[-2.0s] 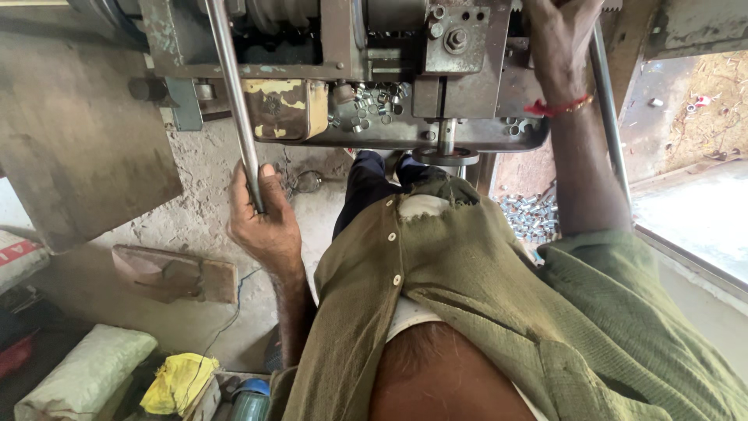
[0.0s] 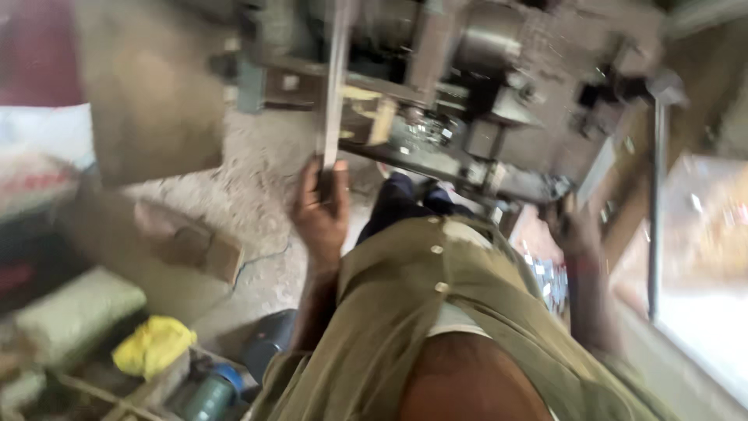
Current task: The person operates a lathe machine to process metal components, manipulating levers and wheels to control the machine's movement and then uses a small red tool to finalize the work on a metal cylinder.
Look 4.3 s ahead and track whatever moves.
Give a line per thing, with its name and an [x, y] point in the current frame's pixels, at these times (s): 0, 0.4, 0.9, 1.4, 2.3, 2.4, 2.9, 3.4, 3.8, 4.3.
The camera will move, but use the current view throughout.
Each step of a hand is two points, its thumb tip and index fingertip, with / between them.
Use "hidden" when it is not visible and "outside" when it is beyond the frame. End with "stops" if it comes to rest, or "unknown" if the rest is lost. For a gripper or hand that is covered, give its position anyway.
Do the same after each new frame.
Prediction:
long steel lever: [335, 88] [321, 87] [308, 112] [293, 66] [267, 10] [260, 11] [240, 12] [212, 16] [202, 25] [186, 18]
black lathe handwheel: [489, 196] [489, 196] [489, 196] [496, 198] [480, 195] [478, 195] [472, 192] [462, 184] [457, 186] [456, 188]
left hand: [341, 166]/[326, 158] [329, 165]/[311, 148] [315, 169]/[299, 155] [240, 126]/[252, 137] [170, 109]/[131, 92] [184, 120]/[144, 103] [149, 115]/[112, 98] [94, 95]/[101, 99] [78, 114]/[88, 108] [42, 118]/[54, 99]
right hand: [550, 203]/[556, 198] [522, 203]/[522, 224] [530, 171]/[538, 166] [485, 236]/[487, 230] [458, 191]/[463, 196] [457, 193]/[463, 198] [454, 189]/[458, 198] [431, 185]/[443, 187] [431, 189]/[438, 194] [430, 188]/[430, 194]

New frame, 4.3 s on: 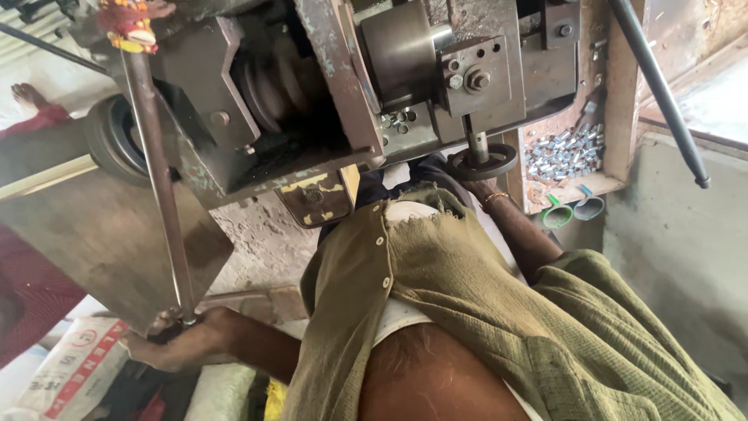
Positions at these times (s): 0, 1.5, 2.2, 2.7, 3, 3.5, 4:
long steel lever: [160, 181] [147, 179] [146, 181] [148, 182] [150, 183] [150, 182] [144, 178]
left hand: [129, 348]/[124, 325] [118, 327]/[131, 313] [116, 329]/[132, 317] [118, 335]/[127, 320] [119, 335]/[130, 323] [119, 335]/[132, 324] [110, 334]/[118, 322]
right hand: [450, 158]/[453, 162] [496, 172]/[499, 183] [492, 165]/[475, 186] [520, 163]/[488, 186] [525, 158]/[497, 184] [517, 154]/[497, 181] [494, 179]/[485, 182]

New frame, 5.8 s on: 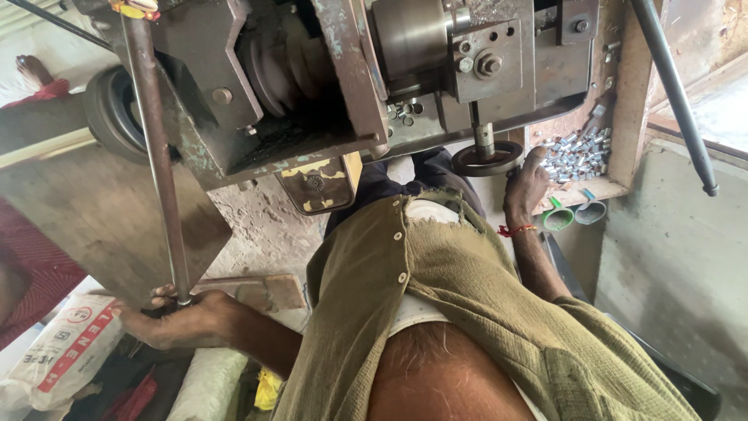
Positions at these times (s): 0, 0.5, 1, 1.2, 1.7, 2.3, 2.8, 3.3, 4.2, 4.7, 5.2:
left hand: [124, 321]/[120, 297] [119, 309]/[125, 299] [145, 312]/[141, 296] [120, 314]/[119, 301] [118, 314]/[119, 301] [121, 316]/[122, 301] [121, 313]/[121, 298] [136, 311]/[136, 296] [114, 315]/[107, 295] [116, 317]/[122, 301] [115, 314]/[124, 302]
right hand: [545, 151]/[512, 179] [468, 160]/[466, 158] [488, 166]/[472, 159] [454, 172]/[456, 175] [457, 180]/[454, 178] [543, 150]/[510, 178] [470, 157]/[466, 162] [489, 160]/[478, 156] [530, 150]/[502, 150] [539, 149]/[509, 180] [506, 174]/[497, 177]

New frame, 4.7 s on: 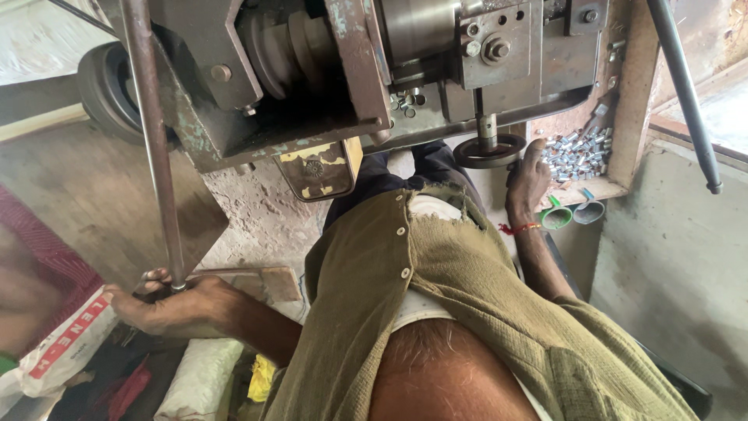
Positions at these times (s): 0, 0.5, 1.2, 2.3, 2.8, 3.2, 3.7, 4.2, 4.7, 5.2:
left hand: [115, 302]/[121, 286] [113, 299]/[123, 286] [117, 302]/[112, 285] [110, 295]/[116, 286] [111, 296]/[115, 282] [132, 310]/[134, 285] [104, 300]/[107, 287] [108, 304]/[114, 287] [114, 297]/[119, 285] [112, 304]/[114, 286]
right hand: [546, 144]/[514, 175] [511, 169]/[502, 171] [505, 174]/[497, 174] [546, 145]/[512, 174] [513, 164]/[503, 171] [487, 158]/[474, 148] [471, 156]/[472, 155] [544, 147]/[503, 167] [512, 156]/[495, 180] [470, 181]/[460, 186]

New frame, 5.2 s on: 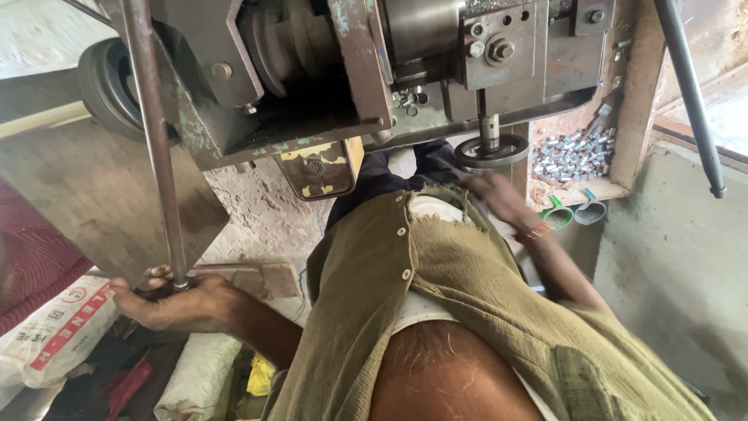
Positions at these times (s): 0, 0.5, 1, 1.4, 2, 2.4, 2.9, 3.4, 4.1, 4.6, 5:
right hand: [474, 180]/[464, 185] [477, 181]/[475, 180] [523, 154]/[499, 158] [550, 149]/[512, 161] [485, 155]/[480, 162] [475, 161]/[475, 159] [511, 165]/[499, 160] [541, 148]/[513, 148] [467, 164]/[458, 173] [456, 167]/[458, 163] [468, 175]/[465, 161]

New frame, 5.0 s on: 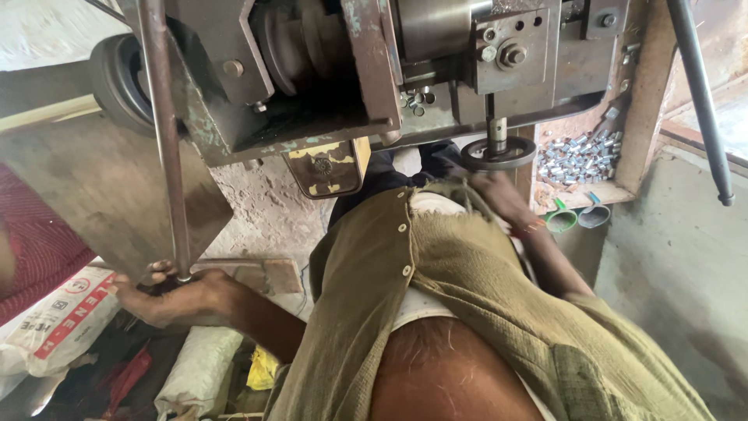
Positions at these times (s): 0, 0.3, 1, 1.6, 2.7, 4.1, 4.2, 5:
right hand: [473, 174]/[471, 160] [468, 168]/[467, 162] [557, 148]/[524, 177] [514, 161]/[506, 171] [489, 164]/[477, 174] [478, 183]/[472, 191] [474, 161]/[469, 165] [474, 171]/[472, 178]

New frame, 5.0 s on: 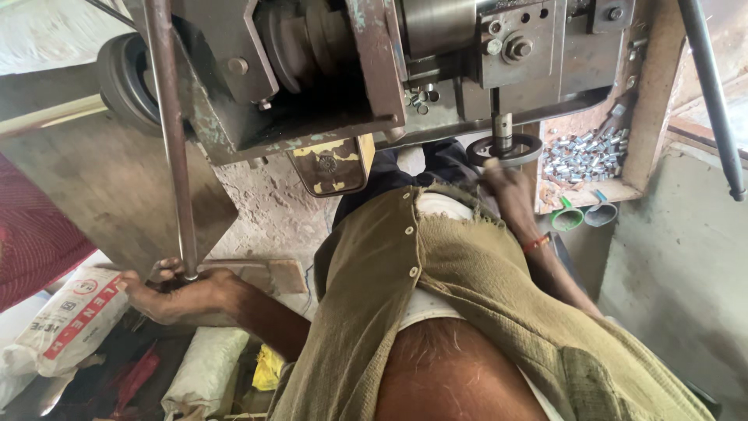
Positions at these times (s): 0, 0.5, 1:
right hand: [479, 169]/[477, 176] [565, 144]/[525, 170] [491, 157]/[490, 186]

